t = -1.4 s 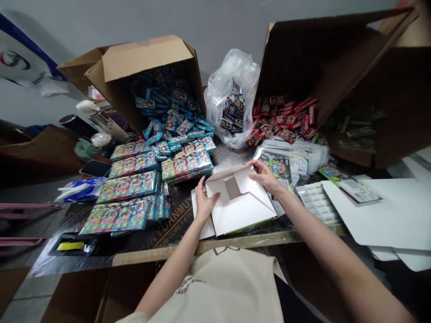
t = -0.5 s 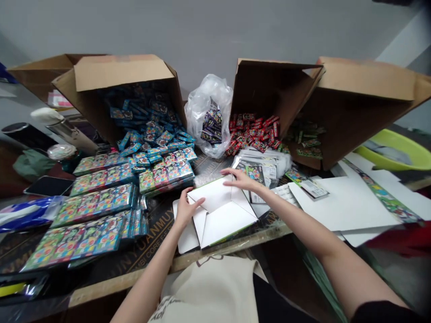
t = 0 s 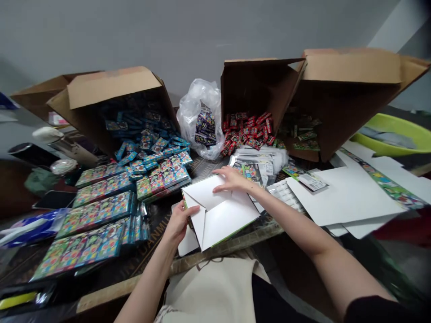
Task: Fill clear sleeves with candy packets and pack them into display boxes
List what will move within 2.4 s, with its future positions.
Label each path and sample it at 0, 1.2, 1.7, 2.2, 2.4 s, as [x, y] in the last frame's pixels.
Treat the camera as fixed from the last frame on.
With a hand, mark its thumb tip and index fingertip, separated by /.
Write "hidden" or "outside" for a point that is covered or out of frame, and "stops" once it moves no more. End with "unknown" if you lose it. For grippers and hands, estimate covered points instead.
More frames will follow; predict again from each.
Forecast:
green printed display box: [220, 212] hidden hidden [246, 216] [226, 197]
empty clear sleeves with green labels: [251, 173] [253, 181] [258, 178] [257, 181] [257, 182]
right hand: [215, 191]/[212, 173] [244, 170]/[242, 166] [247, 172]/[247, 170] [277, 157]/[259, 161] [252, 190]/[252, 185]

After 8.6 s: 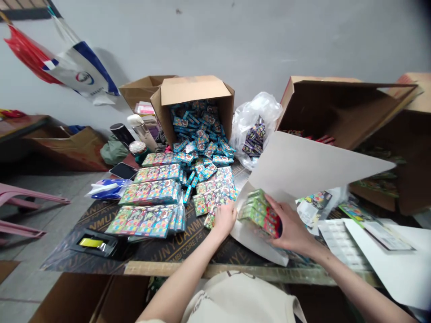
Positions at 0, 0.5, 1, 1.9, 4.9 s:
green printed display box: [273, 206] [274, 216] [275, 224] stops
stack of filled candy sleeves: [261, 215] [259, 236] [269, 248] stops
stack of filled candy sleeves: [143, 221] [143, 221] [143, 221] [143, 223] [154, 237]
right hand: [273, 233]/[269, 195] [267, 259]/[248, 218] [231, 232]/[220, 218] [161, 216]/[167, 205] [179, 259]/[169, 200]

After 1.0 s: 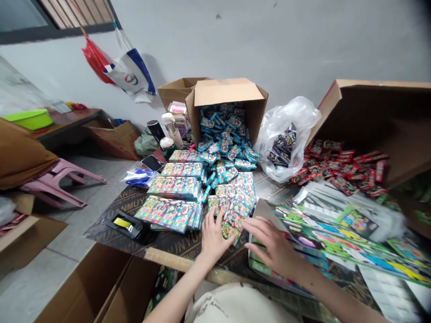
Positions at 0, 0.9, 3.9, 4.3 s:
stack of filled candy sleeves: [167, 214] [166, 216] [179, 233] [301, 221]
left hand: [233, 235]/[226, 214] [161, 225]/[169, 231] [202, 279]/[195, 249] [252, 225]/[253, 213]
right hand: [251, 245]/[241, 227] [183, 213]/[189, 202] [204, 264]/[196, 201] [305, 245]/[292, 193]

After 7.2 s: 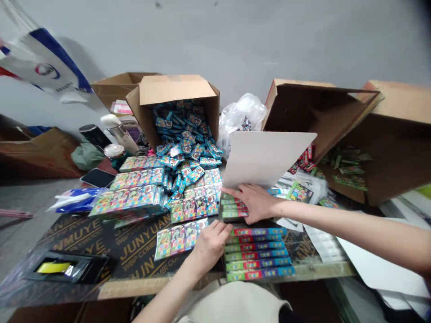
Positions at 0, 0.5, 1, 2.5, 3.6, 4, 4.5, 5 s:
green printed display box: [256, 220] [255, 220] [255, 220] [255, 220] [253, 215] [253, 213] [252, 215] [253, 211]
left hand: [229, 235]/[234, 230] [233, 226]/[232, 223] [233, 224]/[232, 224] [231, 194]/[232, 195] [233, 209]/[219, 195] [223, 207]/[216, 199] unknown
right hand: [246, 218]/[224, 188] [257, 218]/[239, 190] [268, 223]/[265, 212] [254, 214]/[247, 203] [272, 192]/[270, 191] [279, 193]/[273, 189] [282, 201]/[273, 191] [283, 202]/[279, 190]

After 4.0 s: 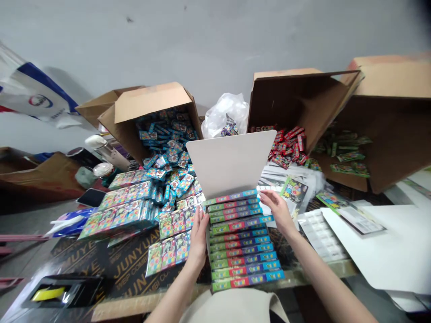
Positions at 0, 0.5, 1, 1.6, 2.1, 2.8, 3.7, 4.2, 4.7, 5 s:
green printed display box: [239, 220] [239, 222] [239, 218] [238, 218] [238, 218] [238, 218] [236, 215] [234, 215] [237, 209] [237, 210]
right hand: [263, 196]/[259, 192] [265, 205]/[258, 194] [265, 206]/[264, 193] [251, 207]/[248, 191] [254, 191]/[253, 183] [254, 192]/[256, 187] [260, 196]/[256, 195] [254, 189]/[253, 194] [244, 200]/[240, 188] [247, 197]/[236, 192]

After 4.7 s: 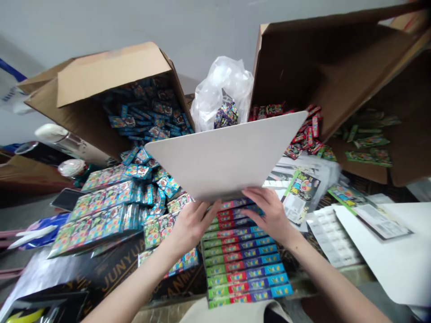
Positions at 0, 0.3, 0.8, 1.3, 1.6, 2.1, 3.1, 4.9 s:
green printed display box: [239, 224] [239, 222] [241, 230] [241, 226] [241, 226] [241, 226] [252, 302] [247, 280]
left hand: [209, 217]/[222, 204] [204, 213]/[218, 201] [200, 216]/[216, 206] [227, 246]/[216, 210] [227, 243]/[217, 208] [238, 239]/[230, 208] [165, 233]/[219, 211] [215, 305]/[198, 269]
right hand: [247, 210]/[243, 195] [252, 204]/[237, 197] [247, 209]/[232, 200] [241, 225]/[235, 203] [247, 205]/[234, 199] [246, 227]/[244, 202] [381, 289]/[306, 275] [292, 283]/[293, 250]

